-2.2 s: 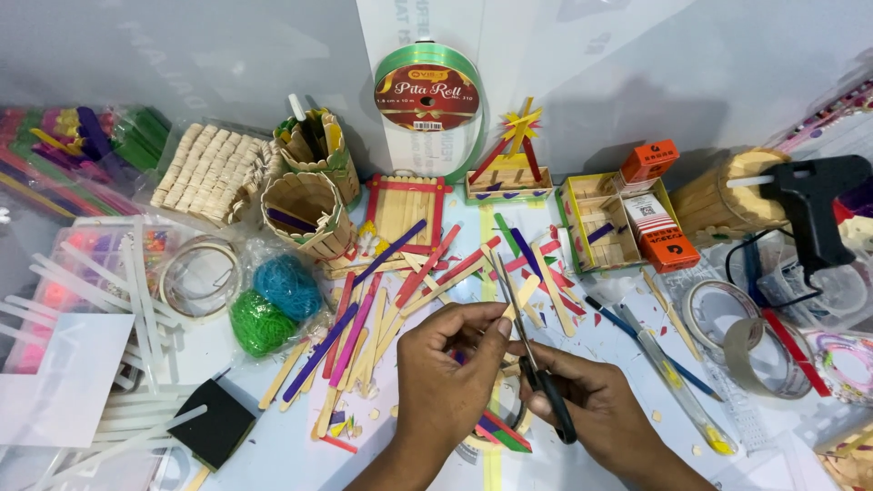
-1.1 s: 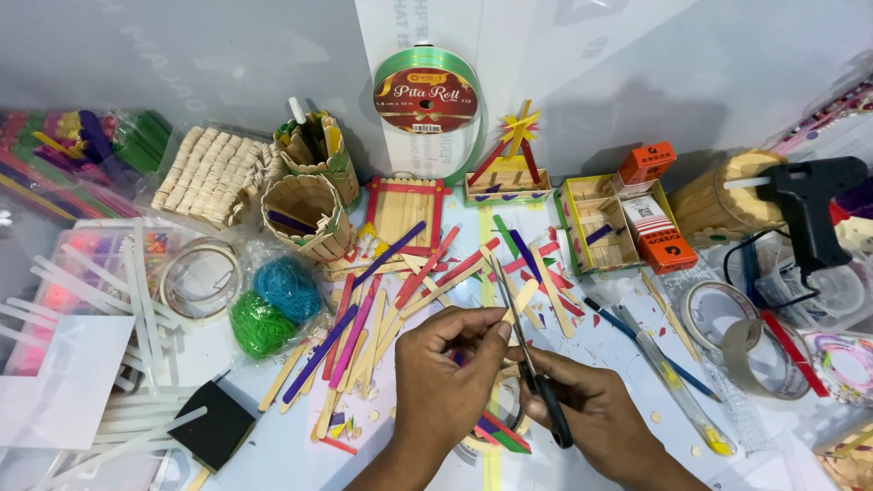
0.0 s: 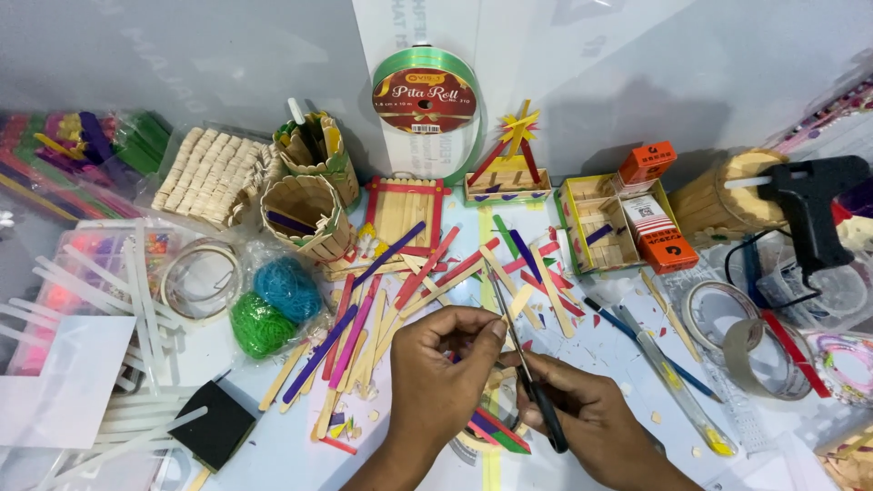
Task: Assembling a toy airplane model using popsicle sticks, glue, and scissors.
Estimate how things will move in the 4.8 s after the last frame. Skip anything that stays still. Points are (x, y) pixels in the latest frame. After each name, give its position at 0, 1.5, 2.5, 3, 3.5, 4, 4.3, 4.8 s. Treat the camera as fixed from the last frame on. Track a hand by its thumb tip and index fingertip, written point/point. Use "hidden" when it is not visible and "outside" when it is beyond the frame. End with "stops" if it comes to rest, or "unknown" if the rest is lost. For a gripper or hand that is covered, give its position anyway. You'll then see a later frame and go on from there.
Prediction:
short plain popsicle stick piece: (505, 323) (515, 320) (513, 322) (513, 321) (511, 326) (513, 340) (510, 344) (507, 333)
left hand: (500, 325)/(505, 328) (506, 333)/(509, 337) (503, 333)/(506, 335) (503, 335)/(506, 337) (502, 343)/(511, 339) (508, 333)/(511, 334) stops
right hand: (518, 410)/(501, 355) (521, 412)/(503, 365) (515, 413)/(500, 367) (514, 412)/(501, 366) (517, 409)/(501, 368) (535, 399)/(510, 364) (530, 409)/(505, 368) (526, 406)/(518, 350)

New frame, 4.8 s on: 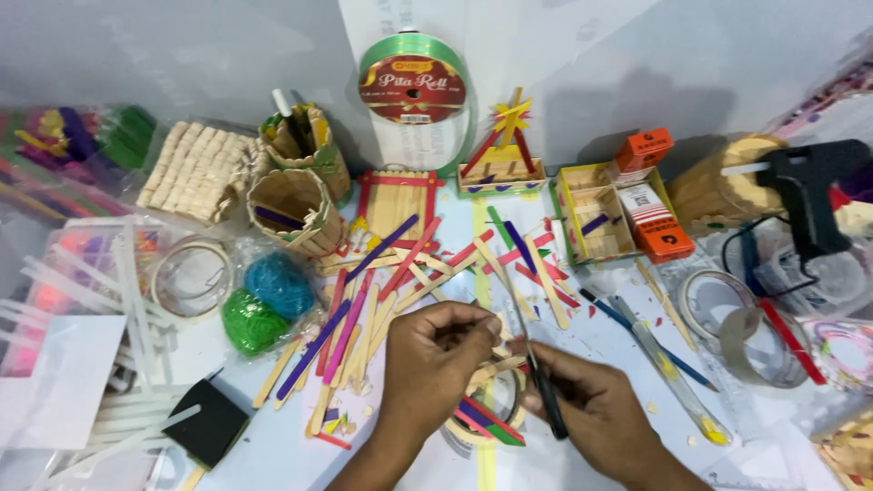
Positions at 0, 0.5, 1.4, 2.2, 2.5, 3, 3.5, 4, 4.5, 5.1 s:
black-handled scissors: (529, 352) (610, 344) (584, 312) stops
popsicle stick airplane model: (477, 396) (477, 396) (471, 390) (467, 330) (477, 325) (487, 324) (497, 322) (559, 331) (533, 350) (542, 391)
short plain popsicle stick piece: (501, 327) (517, 327) (544, 327) (568, 315) hidden hidden hidden (545, 339) (574, 345) (556, 341)
left hand: (498, 323)/(501, 325) (476, 304)/(479, 293) (475, 322)/(450, 288) (442, 290)/(441, 274) (446, 288)/(436, 279) (454, 289)/(449, 282) (465, 289)/(422, 240) (537, 338)/(545, 313) (504, 331)/(503, 303) (529, 358)/(532, 329)
right hand: (521, 400)/(513, 344) (609, 378)/(615, 335) (562, 326)/(551, 328) (588, 310)/(578, 311) (567, 326)/(550, 336) (560, 335)/(537, 344) (566, 328)/(566, 339) (561, 336)/(553, 336) (596, 352)/(595, 348) (572, 348)/(577, 342)

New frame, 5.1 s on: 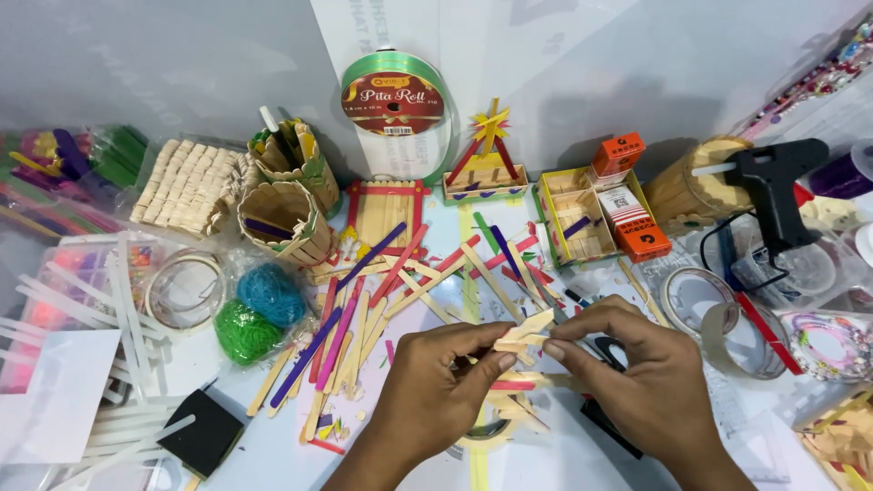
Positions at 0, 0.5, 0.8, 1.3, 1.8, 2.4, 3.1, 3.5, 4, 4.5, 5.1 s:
short plain popsicle stick piece: (536, 340) (527, 341) (525, 342) (521, 338) (515, 345) (514, 347) (518, 344) (566, 330) (537, 334) (532, 339) (532, 343)
right hand: (552, 346)/(556, 340) (541, 343)/(560, 342) (538, 346)/(558, 348) (538, 350)/(544, 337) (535, 346)/(525, 337) (537, 349)/(522, 341) (537, 350)/(542, 351) (566, 334)/(557, 317) (547, 337)/(557, 331) (536, 340)/(553, 337) (537, 345)/(560, 338)

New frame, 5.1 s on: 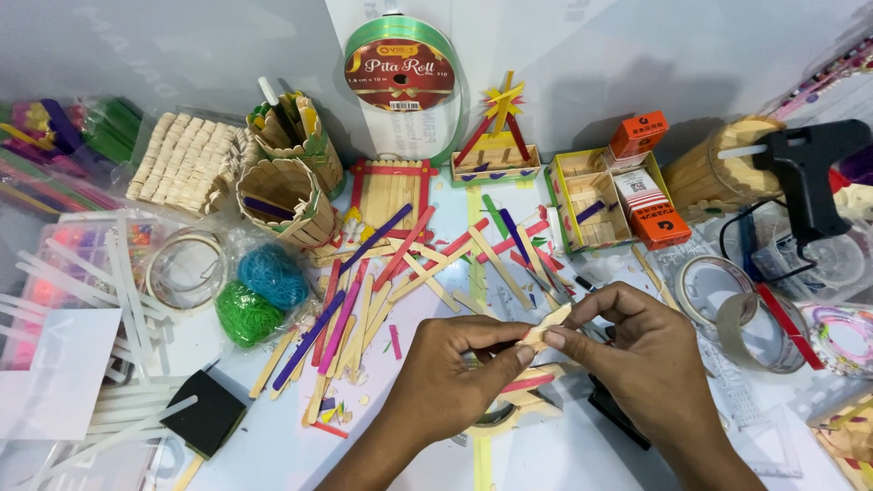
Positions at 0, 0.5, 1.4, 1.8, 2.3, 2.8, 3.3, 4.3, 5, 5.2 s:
popsicle stick airplane model: (527, 379) (516, 384) (523, 386) (516, 391) (519, 389) (526, 385) (525, 383) (518, 360) (473, 313) (482, 279)
short plain popsicle stick piece: (542, 331) (539, 337) (541, 338) (539, 330) (541, 333) (542, 333) (542, 332) (566, 299) (534, 337) (549, 319)
left hand: (532, 350)/(536, 327) (527, 345)/(536, 334) (526, 344)/(538, 340) (521, 335)/(529, 346) (528, 339)/(541, 341) (522, 360)/(532, 320) (525, 356)/(530, 311) (511, 336)/(509, 321) (450, 286)/(431, 237) (399, 290)/(425, 216)
right hand: (547, 333)/(571, 326) (545, 341)/(573, 337) (548, 347)/(566, 324) (562, 335)/(553, 310) (545, 342)/(555, 330) (554, 336)/(563, 322) (555, 332)/(562, 315) (576, 308)/(587, 297) (544, 339)/(546, 334) (563, 320)/(562, 313)

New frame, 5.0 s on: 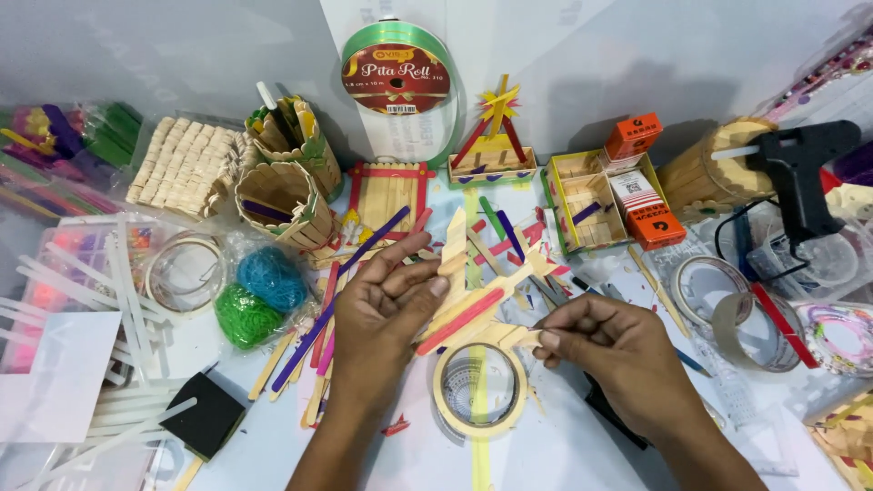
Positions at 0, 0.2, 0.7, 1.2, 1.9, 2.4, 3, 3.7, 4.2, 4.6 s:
popsicle stick airplane model: (471, 314) (480, 280) (467, 281) (466, 279) (472, 287) (473, 289) (478, 293) (490, 283) (492, 294) (497, 294)
short plain popsicle stick piece: (532, 337) (546, 319) (526, 321) (529, 327) (527, 325) (534, 323) (542, 327) (547, 331) (540, 331) (536, 335)
left hand: (448, 287)/(429, 238) (397, 290)/(422, 217) (504, 309)/(510, 309) (508, 313)/(510, 319) (514, 315)/(516, 308) (516, 317)/(519, 305) (521, 322)/(523, 311) (525, 338)/(526, 330) (532, 335)/(529, 336) (534, 340)/(536, 344)
right hand: (542, 339)/(543, 334) (561, 320)/(559, 313) (541, 334)/(542, 323) (552, 335)/(547, 333) (531, 338)/(542, 324) (524, 336)/(546, 312) (531, 340)/(550, 317) (540, 338)/(550, 319) (535, 341)/(549, 328) (538, 351)/(551, 339)

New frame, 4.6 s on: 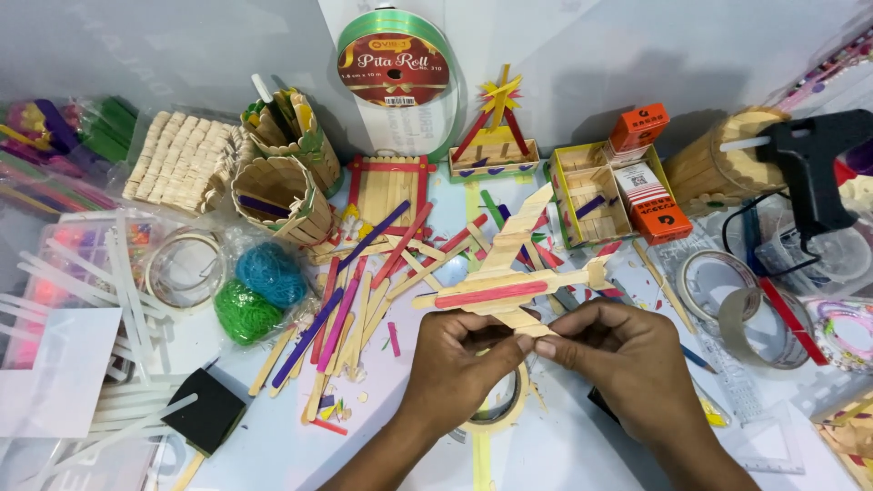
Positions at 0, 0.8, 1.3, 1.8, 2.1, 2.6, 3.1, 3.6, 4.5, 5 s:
popsicle stick airplane model: (496, 291) (500, 283) (505, 275) (504, 274) (504, 269) (502, 271) (505, 272) (503, 274) (499, 272) (487, 266)
left hand: (533, 338)/(535, 341) (521, 338)/(513, 345) (530, 335)/(532, 344) (534, 336)/(537, 333) (537, 332)/(543, 320) (537, 333)/(539, 327) (535, 333)/(543, 318) (536, 333)/(541, 321) (535, 332)/(528, 336) (523, 325)/(516, 332)
right hand: (538, 347)/(552, 335) (537, 347)/(548, 331) (557, 334)/(554, 326) (554, 335)/(553, 331) (556, 333)/(552, 330) (551, 336)/(550, 329) (552, 335)/(555, 322) (552, 336)/(554, 327) (547, 334)/(547, 327) (559, 328)/(538, 313)

